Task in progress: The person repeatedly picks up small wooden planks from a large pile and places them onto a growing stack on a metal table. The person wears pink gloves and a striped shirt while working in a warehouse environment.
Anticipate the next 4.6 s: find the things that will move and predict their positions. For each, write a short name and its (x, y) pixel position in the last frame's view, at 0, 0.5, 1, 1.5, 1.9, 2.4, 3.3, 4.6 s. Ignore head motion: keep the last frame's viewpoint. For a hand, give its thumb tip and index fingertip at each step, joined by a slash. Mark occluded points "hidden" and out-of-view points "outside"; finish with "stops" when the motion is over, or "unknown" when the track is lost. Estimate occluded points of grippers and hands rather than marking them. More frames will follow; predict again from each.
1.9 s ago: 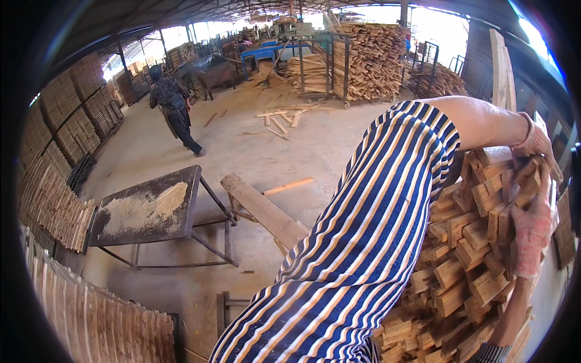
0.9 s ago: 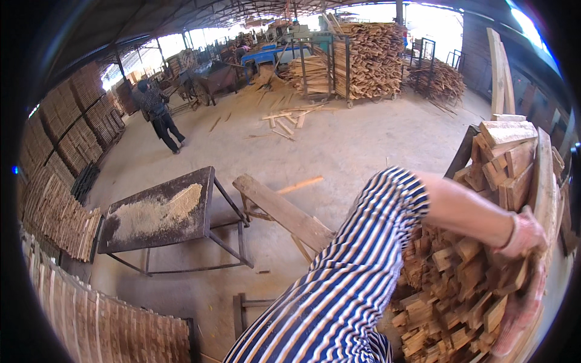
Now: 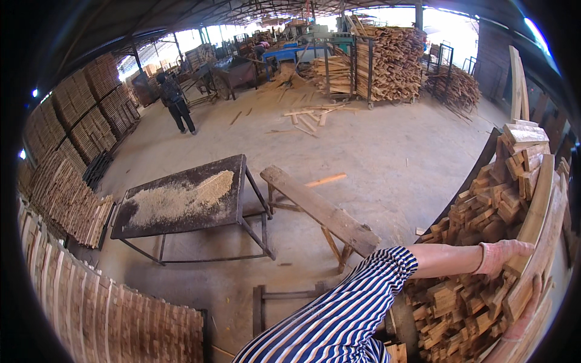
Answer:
bundle of wooden planks: (536, 236) (482, 312) outside outside outside outside outside outside
left hand: (531, 251)/(528, 267) (451, 334)/(460, 327) outside outside outside outside outside outside
right hand: (531, 297)/(537, 282) (452, 352)/(474, 337) outside outside outside outside outside outside

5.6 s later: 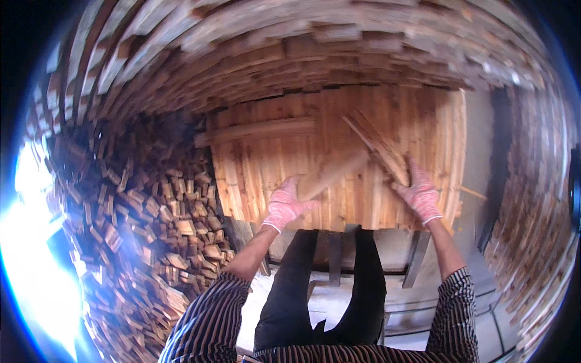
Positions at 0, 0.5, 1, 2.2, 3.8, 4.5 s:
long wooden slat: (256, 132) (259, 132) (277, 112) stops
pale wooden plank: (331, 174) (302, 185) (302, 185) (265, 211) hidden (244, 237)
brown wooden plank: (379, 150) (393, 141) (411, 130) (402, 125) stops
yellowish wooden plank: hidden hidden hidden hidden (120, 254) (345, 295)
left hand: (323, 202)/(305, 174) (271, 142)/(260, 120) (296, 119)/(293, 94) (267, 209)/(261, 189) (97, 271)/(100, 233) (278, 272)/(281, 252)
right hand: (395, 186)/(412, 155) (402, 150)/(397, 128) (414, 133)/(411, 117) (319, 219)/(308, 198) (178, 297)/(199, 260) (353, 306)/(348, 271)

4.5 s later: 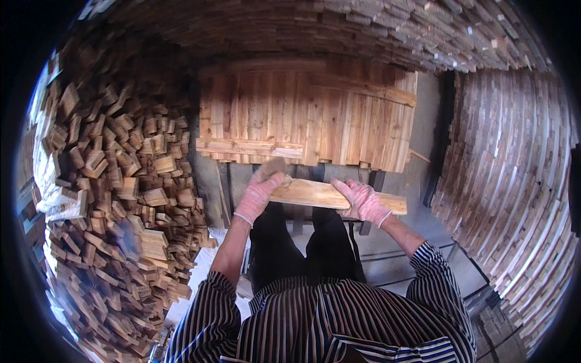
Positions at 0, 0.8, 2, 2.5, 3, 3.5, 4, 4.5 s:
pale wooden plank: (250, 148) (251, 152) (246, 161) (246, 161) hidden hidden hidden hidden
yellowish wooden plank: (336, 196) (353, 153) (350, 166) hidden hidden hidden hidden hidden
bundle of wooden planks: hidden hidden (75, 222) (75, 222) (75, 222) (68, 324) (60, 320) (84, 333)
left hand: (282, 175)/(280, 162) (249, 163)/(249, 140) (265, 215)/(251, 199) (170, 310)/(161, 309) unknown
right hand: (340, 215)/(333, 180) (349, 157)/(342, 141) (319, 180)/(319, 147) (238, 191)/(214, 154) (75, 324)/(55, 292) unknown

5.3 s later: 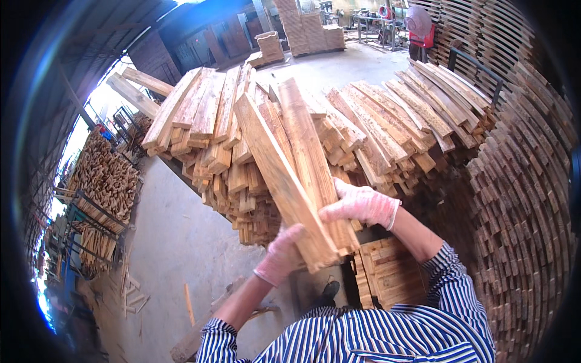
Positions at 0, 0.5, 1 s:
bundle of wooden planks: (298, 177) (311, 194) (346, 234)
left hand: (301, 224)/(307, 207) (296, 198)/(306, 193) (342, 281)/(342, 262)
right hand: (317, 211)/(309, 178) (332, 245)/(343, 198) (366, 278)/(374, 238)

